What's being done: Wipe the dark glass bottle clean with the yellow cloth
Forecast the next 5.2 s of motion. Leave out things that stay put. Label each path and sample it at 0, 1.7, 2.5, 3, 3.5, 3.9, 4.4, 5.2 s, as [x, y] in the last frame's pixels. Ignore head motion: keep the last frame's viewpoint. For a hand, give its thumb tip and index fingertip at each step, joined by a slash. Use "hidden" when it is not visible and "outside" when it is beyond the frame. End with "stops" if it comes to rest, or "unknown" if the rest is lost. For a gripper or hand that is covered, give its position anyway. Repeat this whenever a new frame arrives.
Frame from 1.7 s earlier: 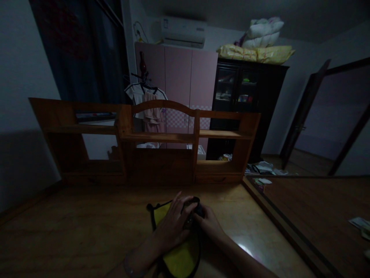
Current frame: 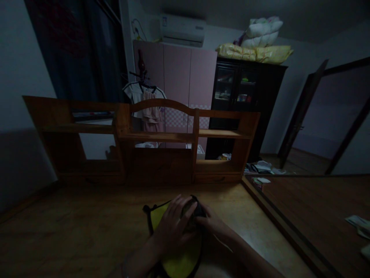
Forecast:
yellow cloth with dark trim: [179, 246] hidden [191, 233] [191, 237] [190, 239] [193, 231] [193, 234] [189, 242]
left hand: [195, 227]/[197, 206] [184, 222]/[197, 216] [187, 229]/[199, 205] [189, 225]/[197, 206] [186, 226]/[199, 205] [187, 225]/[198, 202] [194, 226]/[195, 202] [196, 225]/[189, 199]

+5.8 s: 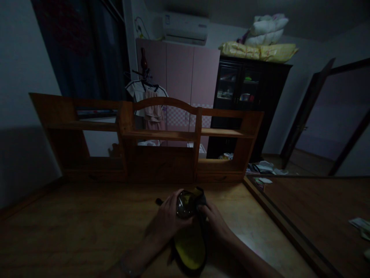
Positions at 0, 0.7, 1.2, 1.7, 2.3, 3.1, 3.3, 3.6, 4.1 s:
dark glass bottle: [186, 205] [185, 206] [192, 216] [192, 219] [191, 216] [187, 214] [189, 218] [191, 217] [190, 213]
yellow cloth with dark trim: [189, 237] [189, 236] [190, 239] [196, 242] [193, 242] [183, 243] [184, 245] [183, 245] [187, 243]
left hand: [190, 214]/[184, 191] [191, 217]/[186, 192] [195, 226]/[197, 202] [199, 229]/[196, 200] [192, 223]/[195, 199] [196, 228]/[188, 197] [198, 232]/[193, 199] [196, 228]/[195, 200] [197, 226]/[189, 196]
right hand: [201, 206]/[194, 204] [198, 207]/[192, 200] [199, 212]/[194, 203] [201, 210]/[196, 205] [199, 212]/[195, 202] [195, 208]/[190, 209] [195, 216]/[190, 207] [196, 213]/[190, 203] [199, 203]/[194, 211]

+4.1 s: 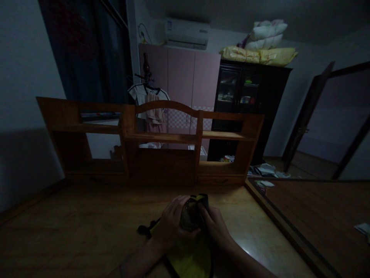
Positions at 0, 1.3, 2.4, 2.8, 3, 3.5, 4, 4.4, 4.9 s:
dark glass bottle: [191, 216] [193, 221] [194, 223] [193, 222] [195, 223] [188, 213] [188, 214] [188, 212] [188, 206]
left hand: [198, 230]/[190, 199] [200, 234]/[196, 203] [201, 243]/[200, 208] [199, 234]/[199, 206] [201, 237]/[198, 205] [194, 221]/[187, 196] [196, 226]/[187, 196] [197, 230]/[186, 196] [194, 218]/[182, 191]
right hand: [200, 206]/[195, 214] [198, 212]/[196, 218] [196, 221]/[191, 207] [199, 217]/[192, 214] [200, 216]/[195, 215] [197, 210]/[192, 207] [197, 204]/[186, 208] [200, 199]/[185, 208] [200, 203]/[191, 206]

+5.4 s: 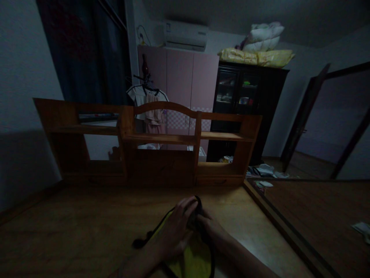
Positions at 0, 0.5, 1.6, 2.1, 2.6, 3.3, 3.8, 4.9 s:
dark glass bottle: [192, 217] [193, 219] [192, 214] [187, 211] [187, 212] [188, 214] [189, 214] [190, 217]
yellow cloth with dark trim: [190, 250] [192, 251] [190, 237] [186, 243] [184, 246] [182, 244] [186, 245] [187, 247]
left hand: [191, 228]/[195, 203] [193, 230]/[200, 208] [188, 225]/[197, 205] [194, 223]/[183, 194] [194, 225]/[185, 195] [195, 231]/[189, 198] [195, 231]/[187, 200] [197, 235]/[190, 201]
right hand: [194, 215]/[190, 208] [201, 213]/[195, 208] [198, 212]/[195, 198] [198, 208]/[193, 203] [199, 207]/[189, 210] [198, 221]/[191, 207] [200, 215]/[194, 212] [199, 212]/[190, 208]

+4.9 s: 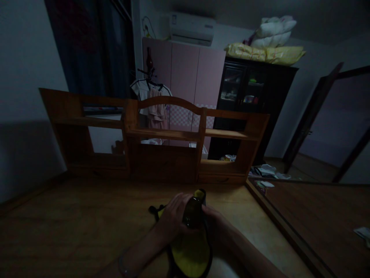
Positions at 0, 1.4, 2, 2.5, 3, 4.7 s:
yellow cloth with dark trim: [189, 242] [190, 241] [190, 241] [193, 241] [188, 245] [191, 232]
left hand: [199, 231]/[193, 197] [197, 224]/[192, 197] [198, 228]/[191, 197] [197, 227]/[190, 196] [202, 239]/[196, 201] [195, 218]/[188, 192]
right hand: [202, 208]/[193, 204] [201, 207]/[196, 205] [201, 206]/[197, 208] [201, 205]/[198, 209] [202, 198]/[191, 207] [202, 203]/[198, 199]

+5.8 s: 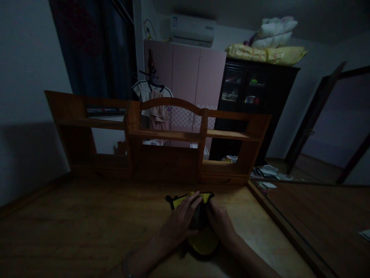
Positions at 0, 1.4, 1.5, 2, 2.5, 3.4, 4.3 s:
dark glass bottle: [198, 215] [198, 213] [198, 213] [198, 215] [198, 222] [193, 211] [194, 207]
yellow cloth with dark trim: [199, 232] [194, 236] [193, 236] [193, 237] [197, 242] hidden [189, 239]
left hand: [198, 229]/[203, 199] [196, 224]/[204, 202] [196, 223]/[205, 203] [199, 228]/[204, 203] [206, 238]/[203, 203] [200, 224]/[190, 193] [200, 221]/[192, 191]
right hand: [206, 207]/[203, 209] [203, 209]/[200, 199] [200, 211]/[199, 198] [200, 215]/[198, 201] [207, 213]/[204, 217] unknown

